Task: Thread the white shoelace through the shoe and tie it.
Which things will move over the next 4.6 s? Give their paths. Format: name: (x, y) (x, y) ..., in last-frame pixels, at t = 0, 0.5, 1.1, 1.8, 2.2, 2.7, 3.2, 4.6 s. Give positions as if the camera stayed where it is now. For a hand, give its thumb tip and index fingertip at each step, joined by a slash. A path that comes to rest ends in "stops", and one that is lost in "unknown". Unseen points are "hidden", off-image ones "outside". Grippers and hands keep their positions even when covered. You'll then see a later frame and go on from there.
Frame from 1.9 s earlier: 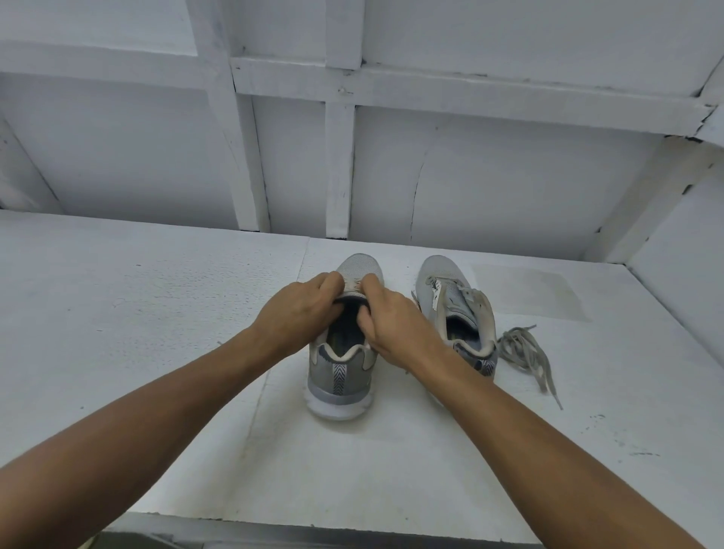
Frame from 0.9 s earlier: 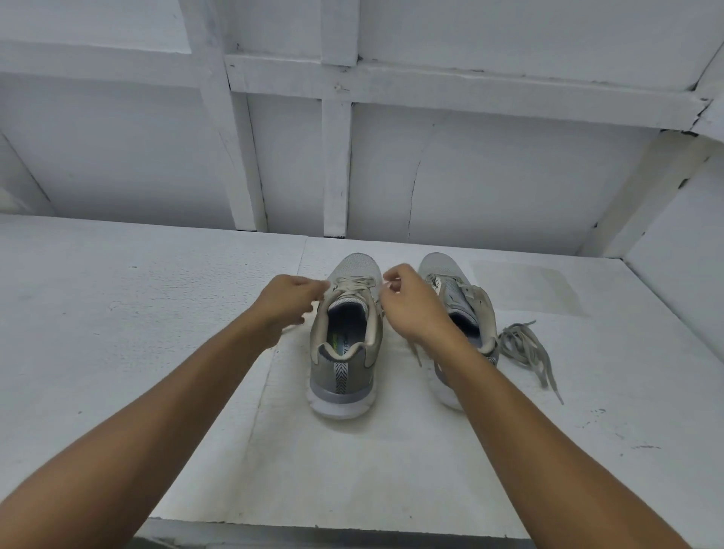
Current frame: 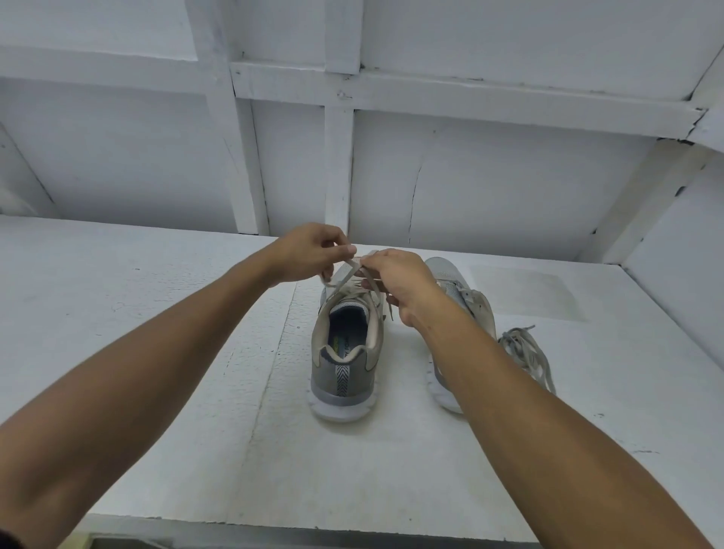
off-white shoelace: (354, 273) (353, 279) (352, 279) (358, 275) (357, 281) (351, 294) (351, 294) (356, 298)
left hand: (357, 247)/(351, 259) (353, 267)/(349, 269) (355, 270)/(352, 276) (351, 271)/(346, 279) (337, 271)/(332, 280) (322, 275)/(329, 274) (329, 292)/(344, 289) (342, 287)/(337, 299)
right hand: (363, 261)/(364, 261) (363, 291)/(357, 291) (373, 239)/(364, 250) (378, 256)/(382, 260) (434, 260)/(416, 266) (405, 278)/(390, 260) (376, 293)/(369, 292) (394, 293)/(392, 303)

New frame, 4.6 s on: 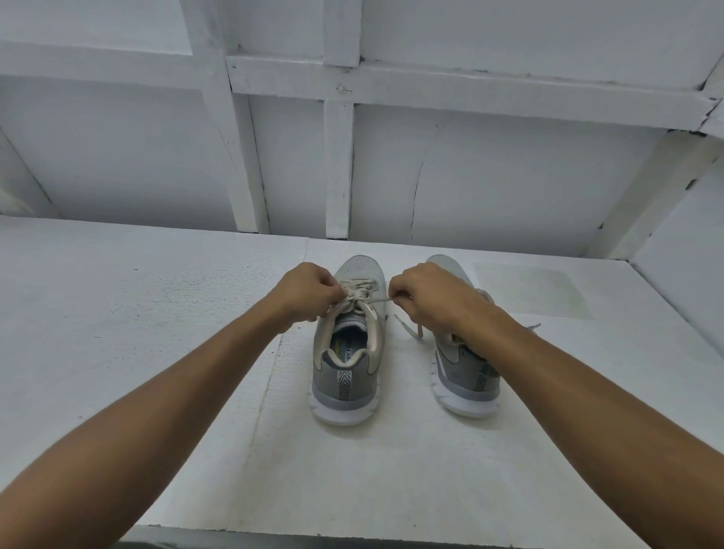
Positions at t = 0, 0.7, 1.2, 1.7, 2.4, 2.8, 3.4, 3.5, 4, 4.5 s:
off-white shoelace: (358, 298) (355, 290) (356, 293) (349, 285) (355, 294) stops
left hand: (343, 287)/(338, 300) (339, 285)/(335, 294) (339, 286)/(336, 296) (343, 266)/(342, 266) (358, 288)/(346, 293) stops
right hand: (397, 293)/(394, 303) (363, 269)/(354, 260) (363, 268)/(358, 262) (350, 280)/(345, 279) (355, 282)/(353, 281) (356, 291)/(351, 291) (363, 287)/(352, 280) (365, 287)/(354, 284) (363, 288)/(361, 274) (356, 286)/(357, 288)

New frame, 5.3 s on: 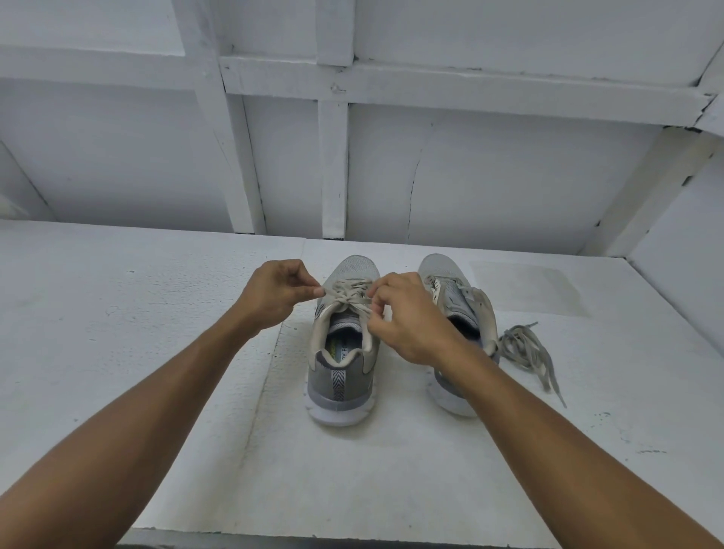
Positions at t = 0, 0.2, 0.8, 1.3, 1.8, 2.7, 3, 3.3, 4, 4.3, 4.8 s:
left hand: (324, 292)/(313, 292) (329, 294)/(332, 283) (323, 288)/(326, 293) (320, 280)/(323, 284) (328, 277)/(329, 280) (325, 280)/(325, 282) (322, 257)/(326, 238) (429, 251)/(431, 231) (439, 296)/(443, 320) (438, 298)/(440, 330) (436, 298)/(436, 331)
right hand: (369, 315)/(374, 320) (367, 303)/(375, 308) (375, 305)/(377, 305) (374, 315)/(374, 326) (372, 328)/(387, 338) (373, 321)/(378, 334) (398, 294)/(403, 290) (479, 276)/(476, 262) (477, 316)/(463, 304) (489, 297)/(482, 307) (531, 325)/(543, 333)

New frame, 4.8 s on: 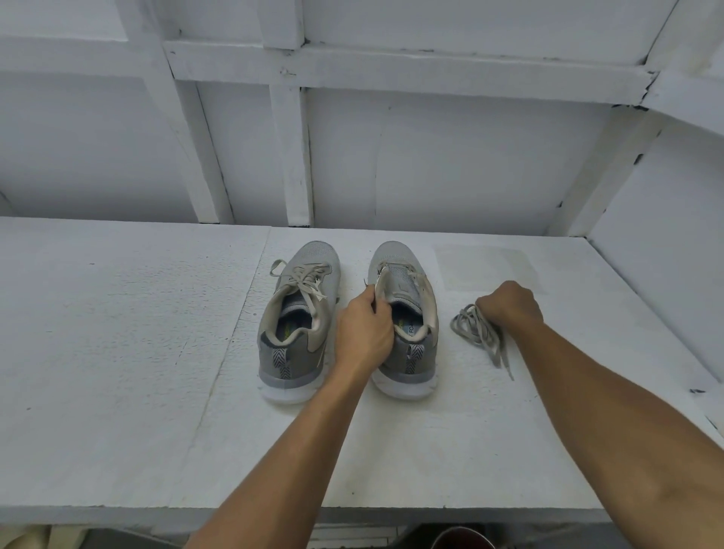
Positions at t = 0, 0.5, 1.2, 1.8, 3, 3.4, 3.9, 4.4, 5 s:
off-white shoelace: (477, 328) (474, 325) (465, 321) (462, 320) (444, 294) stops
left hand: (383, 278)/(386, 310) (393, 247)/(401, 244) (405, 269)/(390, 269) (413, 279)/(398, 274) (392, 241)/(388, 241) (397, 252)/(384, 258) (369, 268)/(376, 272) stops
right hand: (485, 304)/(495, 310) (451, 262)/(448, 263) (431, 262)/(423, 267) (428, 259)/(420, 268) (409, 248)/(403, 247) (407, 255)/(404, 258) (398, 271)/(396, 275) stops

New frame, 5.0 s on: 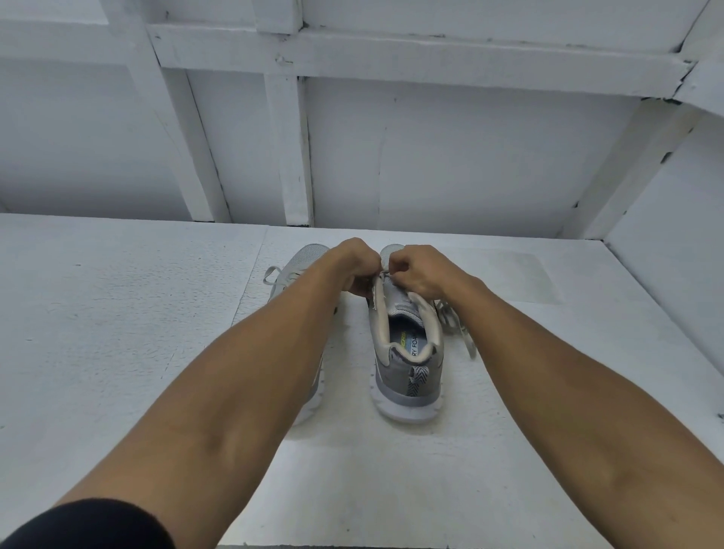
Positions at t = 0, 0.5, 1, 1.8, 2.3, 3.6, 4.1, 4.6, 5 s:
off-white shoelace: (450, 315) (401, 278) (375, 258) (372, 261) (378, 253) (418, 276) (418, 276) (409, 272) (408, 275)
left hand: (372, 273)/(380, 278) (373, 259)/(374, 271) (285, 105)/(292, 94) (331, 170)/(336, 141) (335, 201)/(339, 195) (401, 270)/(385, 278) (395, 271)/(386, 280) (430, 114)/(441, 103) (400, 266)/(374, 274)
right hand: (399, 278)/(399, 282) (406, 294)/(424, 295) (429, 292)/(426, 310) (430, 292)/(429, 311) (437, 293)/(433, 313) (427, 283)/(418, 277) (453, 276)/(418, 264) (423, 267)/(418, 270) (427, 276)/(416, 276)

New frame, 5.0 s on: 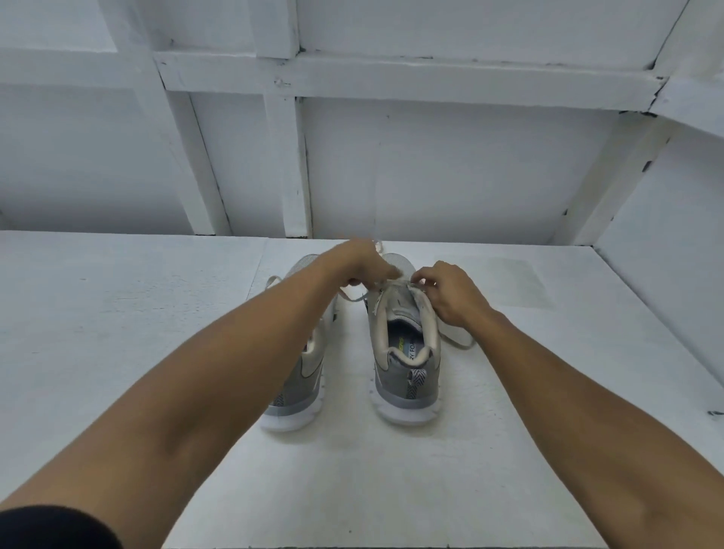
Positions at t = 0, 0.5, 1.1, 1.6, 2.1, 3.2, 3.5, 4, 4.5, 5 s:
off-white shoelace: (404, 282) (382, 274) (414, 281) (409, 285) (409, 284) (409, 286) (424, 290) (423, 281) stops
left hand: (396, 274)/(371, 281) (327, 180)/(320, 183) (399, 265)/(407, 265) (396, 276)/(400, 273) (394, 264)/(397, 264) (408, 286)/(404, 283) (409, 287)/(406, 285) (407, 272)/(397, 280) (357, 291)/(371, 299) (356, 299)/(369, 285)
right hand: (422, 283)/(412, 283) (414, 273)/(420, 289) (425, 278)/(417, 274) (417, 284)/(413, 285) (402, 283)/(425, 294) (427, 297)/(421, 297) (423, 284)/(420, 294) (463, 219)/(462, 230) (422, 277)/(421, 279) (426, 260)/(423, 252)

